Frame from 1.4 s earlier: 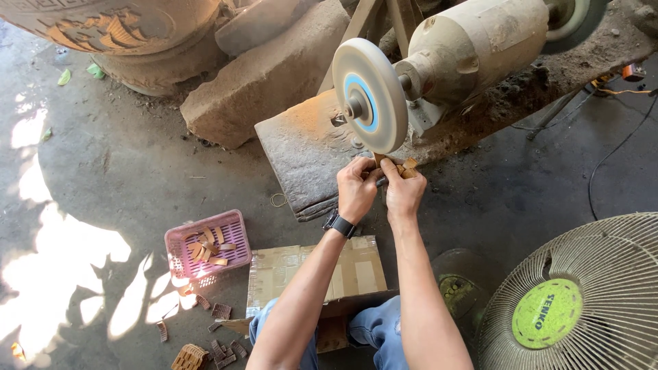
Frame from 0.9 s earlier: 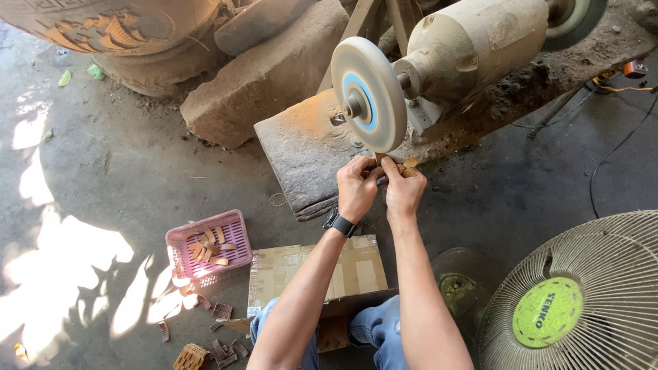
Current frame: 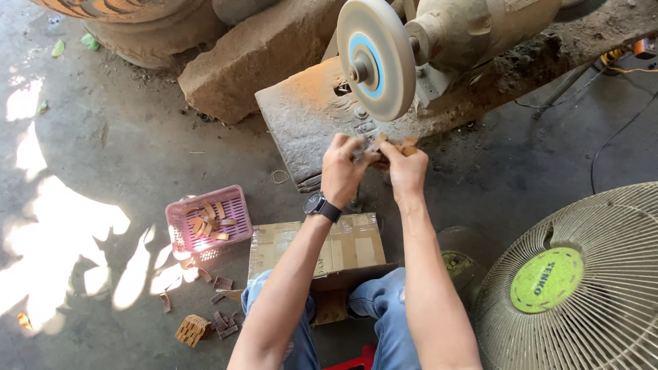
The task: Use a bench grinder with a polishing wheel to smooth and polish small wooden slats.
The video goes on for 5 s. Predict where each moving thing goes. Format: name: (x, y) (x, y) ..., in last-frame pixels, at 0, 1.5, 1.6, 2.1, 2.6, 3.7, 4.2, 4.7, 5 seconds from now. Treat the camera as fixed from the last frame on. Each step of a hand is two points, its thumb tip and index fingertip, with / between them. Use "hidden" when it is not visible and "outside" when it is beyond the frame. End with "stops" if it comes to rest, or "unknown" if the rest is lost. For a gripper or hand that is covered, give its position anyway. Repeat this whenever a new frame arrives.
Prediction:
small curved wooden slat: (374, 151) (377, 133) (379, 133) (376, 134) (380, 134) (378, 132) stops
bunch of small wooden slats: (407, 147) (412, 136) (417, 135) (410, 137) (409, 141) (417, 144) (407, 139) stops
left hand: (372, 153)/(364, 140) (376, 134)/(373, 138) (381, 132)/(378, 136) (377, 134)/(373, 139) (376, 141)/(371, 145) (367, 135)/(370, 138) (367, 132)/(369, 136) (375, 136)/(370, 142) (373, 135)/(366, 140)
right hand: (379, 144)/(378, 146) (387, 135)/(389, 124) (392, 133)/(393, 118) (386, 134)/(387, 125) (385, 140)/(387, 133) (388, 141)/(391, 144) (386, 127)/(387, 127) (385, 134)/(384, 130) (384, 135)/(382, 133)

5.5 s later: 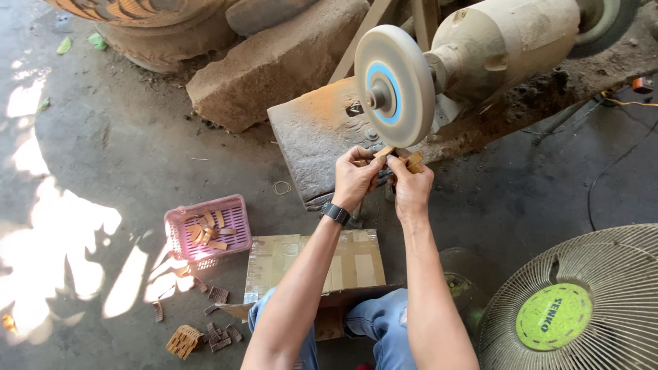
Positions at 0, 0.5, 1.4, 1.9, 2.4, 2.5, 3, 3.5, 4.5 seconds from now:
small curved wooden slat: (383, 152) (391, 150) (406, 157) hidden hidden hidden hidden hidden hidden
small curved wooden slat: hidden hidden hidden (393, 169) (399, 157) (398, 153) (391, 153) stops
bunch of small wooden slats: (413, 162) (420, 160) (422, 169) (417, 181) (427, 166) (426, 164) (417, 164) stops
left hand: (382, 156)/(374, 160) (387, 155)/(380, 159) (377, 172)/(375, 167) (384, 170)/(389, 181) (399, 174)/(395, 164) (398, 171)/(394, 161) (389, 167)/(385, 163) stops
right hand: (392, 156)/(393, 153) (401, 155)/(401, 151) (410, 155)/(409, 154) (406, 166)/(400, 172) (404, 158)/(404, 157) (401, 159)/(403, 153) (394, 157)/(396, 152) stops

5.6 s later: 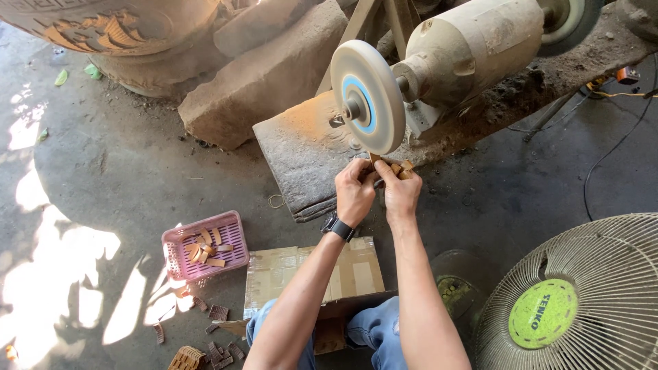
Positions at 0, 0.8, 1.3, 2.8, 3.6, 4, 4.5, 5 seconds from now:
left hand: (374, 173)/(373, 168) (375, 171)/(375, 165) (375, 170)/(374, 164) (368, 154)/(368, 158) (371, 157)/(367, 159) (373, 158)/(369, 160) (360, 166)/(356, 167) (362, 169)/(353, 171)
right hand: (379, 162)/(379, 159) (382, 159)/(384, 155) (381, 158)/(382, 154) (386, 150)/(390, 151) (380, 159)/(381, 147) (379, 161)/(378, 150) (368, 167)/(373, 167) (370, 162)/(377, 169)

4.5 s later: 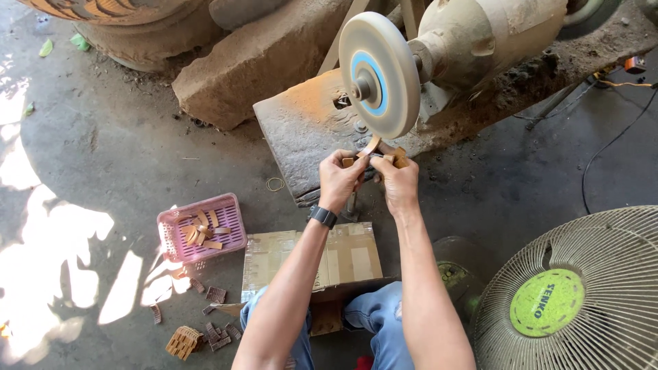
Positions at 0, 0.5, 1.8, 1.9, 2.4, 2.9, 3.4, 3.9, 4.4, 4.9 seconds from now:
small curved wooden slat: hidden hidden hidden hidden hidden hidden hidden (377, 194) (379, 173) (386, 159)
bunch of small wooden slats: (396, 156) (400, 156) (401, 152) (405, 152) (402, 155) (400, 155) (409, 156) (418, 171) (405, 178) (415, 161)
left hand: (366, 157)/(361, 158) (368, 160)/(358, 162) (360, 152)/(354, 144) (367, 152)/(361, 150) (370, 153)/(361, 157) (369, 152)/(361, 156) (375, 154)/(367, 158) (370, 182)/(372, 164) (373, 164)/(373, 175) (384, 169)/(381, 160)
right hand: (374, 158)/(378, 159) (377, 153)/(383, 160) (377, 146)/(375, 148) (384, 147)/(382, 143) (380, 154)/(379, 143) (379, 153)/(379, 140) (386, 153)/(386, 148) (412, 150)/(416, 156) (393, 166)/(387, 170) (394, 157)/(393, 158)

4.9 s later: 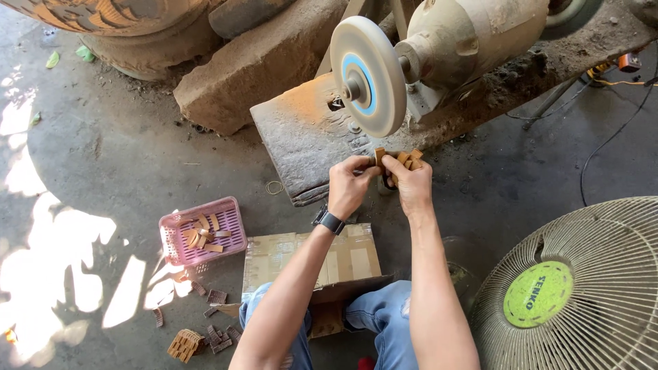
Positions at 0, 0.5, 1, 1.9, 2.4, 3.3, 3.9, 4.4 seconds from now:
small curved wooden slat: (379, 158) (374, 149) (369, 149) (371, 149) (372, 149) (377, 151) (380, 150) (360, 158)
bunch of small wooden slats: (408, 160) (402, 157) (396, 155) (397, 157) (398, 156) (404, 158) (408, 157) (386, 159)
left hand: (377, 169)/(374, 160) (373, 159)/(371, 150) (368, 159)/(367, 148) (368, 158)/(368, 148) (371, 159)/(370, 150) (374, 160)/(375, 150) (377, 158)/(378, 148) (361, 165)/(358, 158)
right hand: (387, 156)/(387, 158) (380, 150)/(380, 150) (375, 151)/(375, 148) (376, 151)/(376, 149) (378, 151)/(378, 148) (382, 151)/(383, 150) (384, 150)/(386, 146) (366, 153)/(367, 156)

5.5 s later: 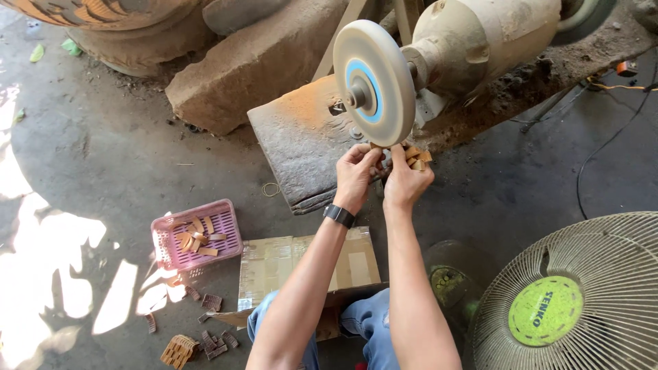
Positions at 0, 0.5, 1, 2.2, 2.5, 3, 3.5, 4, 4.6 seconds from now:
small curved wooden slat: (381, 148) (360, 150) (374, 148) (381, 148) (372, 153) (374, 161) (387, 147) (364, 153) (373, 147)
bunch of small wooden slats: (416, 158) (392, 155) (403, 156) (407, 159) (400, 160) (392, 165) (421, 158) (394, 158) (400, 158)
left hand: (377, 150)/(378, 151) (359, 155)/(353, 156) (373, 155)/(367, 159) (376, 155)/(370, 158) (371, 157)/(367, 160) (369, 165)/(366, 152) (376, 147)/(375, 152) (355, 158)/(351, 152) (371, 154)/(364, 158)
right hand: (398, 144)/(399, 147) (373, 152)/(376, 149) (383, 157)/(386, 152) (387, 156)/(387, 151) (379, 158)/(379, 153) (378, 169)/(377, 164) (398, 146)/(399, 147) (375, 154)/(376, 154) (381, 156)/(383, 154)

